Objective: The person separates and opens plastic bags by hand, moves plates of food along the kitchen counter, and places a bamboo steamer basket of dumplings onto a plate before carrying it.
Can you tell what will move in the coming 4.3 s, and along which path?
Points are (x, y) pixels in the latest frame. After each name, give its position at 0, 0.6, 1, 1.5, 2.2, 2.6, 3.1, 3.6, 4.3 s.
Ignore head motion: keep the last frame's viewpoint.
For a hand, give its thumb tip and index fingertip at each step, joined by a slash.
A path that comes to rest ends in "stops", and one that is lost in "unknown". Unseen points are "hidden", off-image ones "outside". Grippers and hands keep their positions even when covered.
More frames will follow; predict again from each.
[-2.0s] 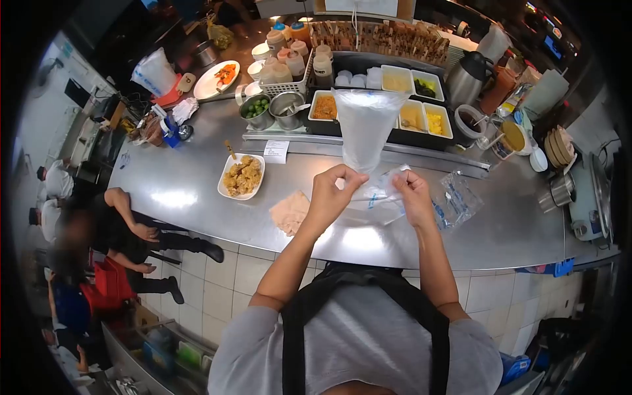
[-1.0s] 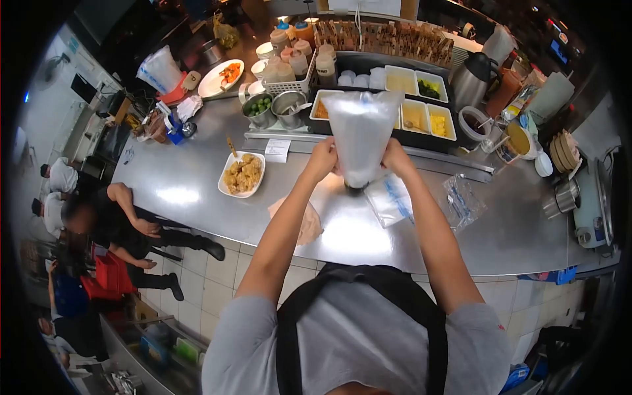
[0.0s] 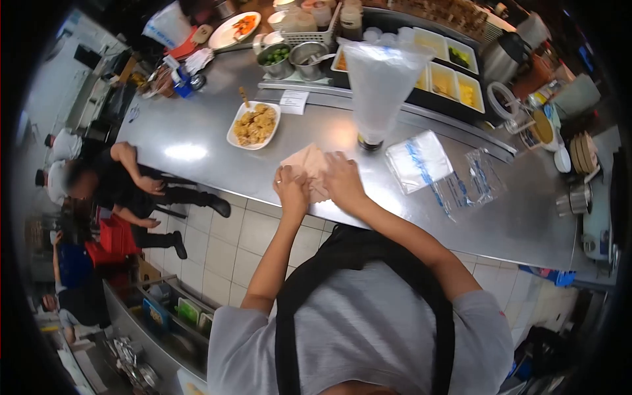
stack of folded plastic bags: (419, 162) (383, 187) (387, 183) stops
clear plastic bag: hidden hidden (388, 183) (383, 175) (394, 118) (375, 87) stops
left hand: (306, 183)/(302, 173) (379, 189)/(379, 168) (377, 180)/(374, 176) (378, 176)/(370, 180) (358, 40)/(356, 41) (358, 101)/(358, 105) (349, 99)/(357, 112) (366, 157)/(359, 151) (386, 164)/(378, 163)
right hand: (328, 184)/(327, 176) (394, 180)/(399, 168) (400, 179)/(404, 169) (396, 158)/(396, 165) (418, 46)/(416, 49) (390, 102)/(383, 109) (404, 98)/(387, 109) (391, 164)/(395, 150) (416, 149)/(413, 149)

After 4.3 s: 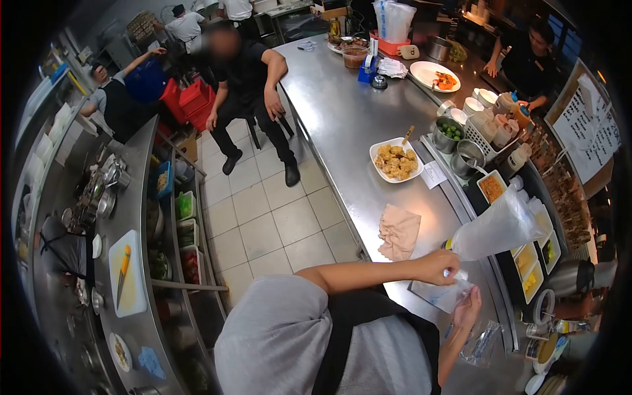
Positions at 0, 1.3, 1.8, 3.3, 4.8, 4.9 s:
stack of folded plastic bags: (437, 293) (437, 293) (446, 285) (442, 282) (452, 283) (454, 283)
clear plastic bag: (451, 290) (495, 224) (488, 224) hidden hidden hidden
clear plastic bag: hidden hidden hidden (431, 310) (440, 296) (443, 289)
left hand: (456, 280)/(452, 275) (471, 228)/(469, 237) (441, 273)/(444, 261) (469, 213)/(470, 220) (439, 301)/(452, 289) (443, 290)/(451, 282)
right hand: (475, 288)/(472, 286) (490, 254)/(484, 251) (457, 290)/(462, 284) (492, 238)/(487, 244) (458, 290)/(458, 285) (466, 291)/(469, 281)

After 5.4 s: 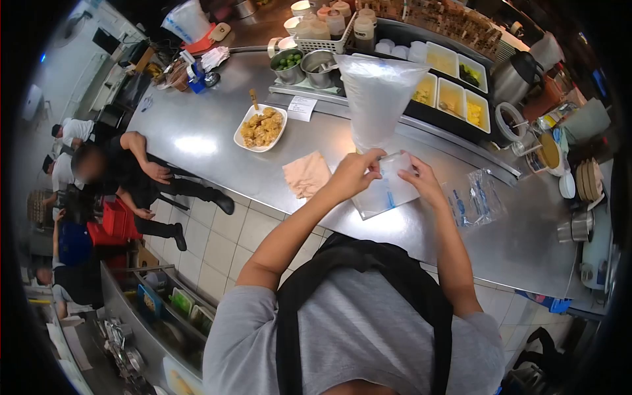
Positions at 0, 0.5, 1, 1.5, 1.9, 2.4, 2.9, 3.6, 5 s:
clear plastic bag: (388, 183) (385, 174) (386, 177) (388, 204) (373, 86) (376, 96) (375, 97) (375, 97) hidden
clear plastic bag: hidden hidden hidden hidden hidden hidden hidden (373, 176) (374, 86)
left hand: (381, 174)/(382, 165) (373, 157)/(371, 152) (369, 156)/(367, 150) (369, 143)/(369, 145) (351, 95)/(359, 96) (355, 111)/(359, 123) (365, 170)/(357, 162) (366, 164)/(365, 164) (349, 104)/(351, 110)
right hand: (400, 172)/(400, 159) (399, 158)/(396, 160) (410, 153)/(406, 155) (409, 153)/(407, 159) (399, 90)/(397, 100) (407, 108)/(394, 119) (394, 181)/(397, 173) (395, 164)/(390, 168) (388, 107)/(382, 113)

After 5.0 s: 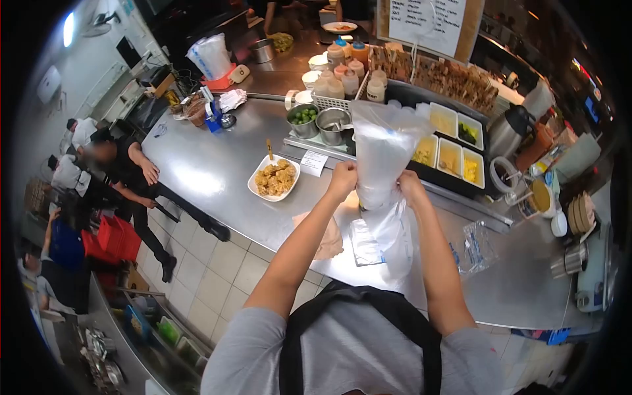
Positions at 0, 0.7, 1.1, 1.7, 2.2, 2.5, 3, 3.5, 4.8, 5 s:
stack of folded plastic bags: (373, 242) (373, 242) (373, 242) (373, 242) (373, 242) (373, 242) (373, 242) (373, 242) (379, 248) (386, 250)
clear plastic bag: (384, 151) (384, 167) (382, 164) (382, 164) (382, 164) (382, 164) hidden hidden hidden hidden
clear plastic bag: (395, 242) (395, 242) (392, 251) (387, 250) (383, 244) (391, 239) (370, 180) (377, 164) (378, 169) (378, 169)
left hand: (360, 164)/(361, 170) (357, 180)/(365, 189) (353, 203)/(354, 213) (380, 219)/(380, 217) (383, 211)/(382, 211) (388, 222)/(388, 227) (353, 131)/(358, 131) (355, 173)/(358, 177) (329, 241)/(323, 225) (373, 244)/(369, 229)
right hand: (394, 168)/(388, 173) (398, 181)/(388, 187) (403, 193)/(406, 195) (401, 215)/(396, 211) (399, 204)/(395, 212) (398, 204)/(394, 215) (401, 131)/(401, 132) (392, 177)/(387, 183) (373, 238)/(378, 230) (401, 241)/(406, 231)

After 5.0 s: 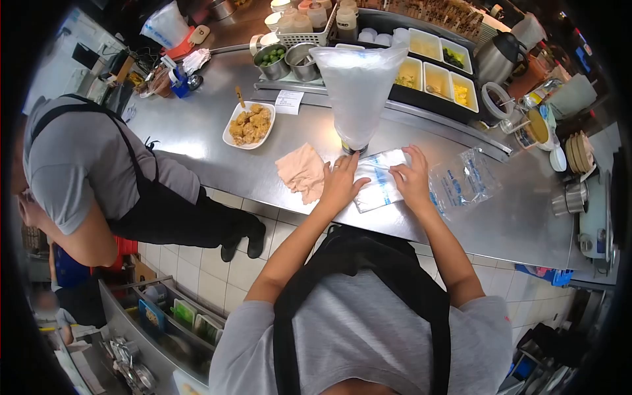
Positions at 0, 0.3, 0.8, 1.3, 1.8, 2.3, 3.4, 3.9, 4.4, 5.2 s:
clear plastic bag: hidden (386, 168) (395, 177) (389, 114) (353, 68) (352, 89) (352, 90) (352, 90) hidden hidden
clear plastic bag: hidden hidden hidden hidden hidden hidden (377, 171) (385, 171) (350, 95) (356, 89)
left hand: (365, 176)/(358, 160) (369, 172)/(375, 167) (377, 179)/(375, 181) (317, 51)/(324, 50) (326, 104)/(331, 105) (334, 118)/(323, 103) (363, 165)/(359, 162) (357, 166)/(358, 168) (313, 59)/(323, 62) (332, 109)/(342, 119)
right hand: (396, 170)/(399, 158) (391, 171)/(392, 161) (413, 138)/(407, 138) (374, 59)/(374, 69) (389, 94)/(380, 97) (378, 111)/(381, 100) (392, 157)/(388, 157) (401, 132)/(401, 143) (384, 57)/(373, 57) (382, 105)/(371, 115)

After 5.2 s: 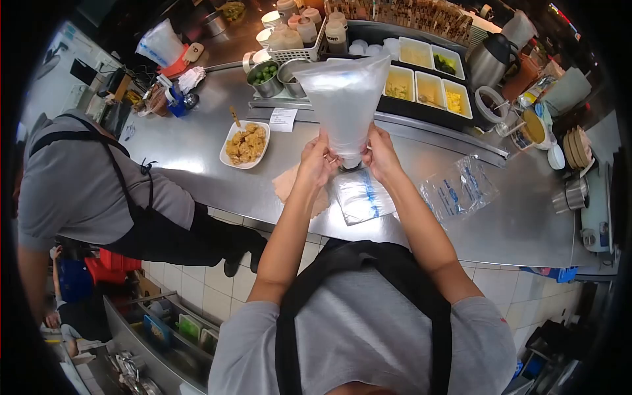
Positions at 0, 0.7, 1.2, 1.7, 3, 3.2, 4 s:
clear plastic bag: hidden (374, 184) (387, 180) (381, 170) (355, 168) (369, 106) (341, 109)
left hand: (323, 128)/(334, 137) (361, 183)/(362, 175) (372, 180)/(365, 188) (375, 172)/(361, 140) (314, 106)/(318, 107) (306, 71)/(311, 74) (318, 137)/(319, 135)
right hand: (373, 121)/(362, 131) (389, 174)/(390, 167) (399, 141)/(393, 147) (395, 134)/(396, 135) (383, 118)/(381, 121) (362, 76)/(362, 78) (362, 129)/(363, 128)

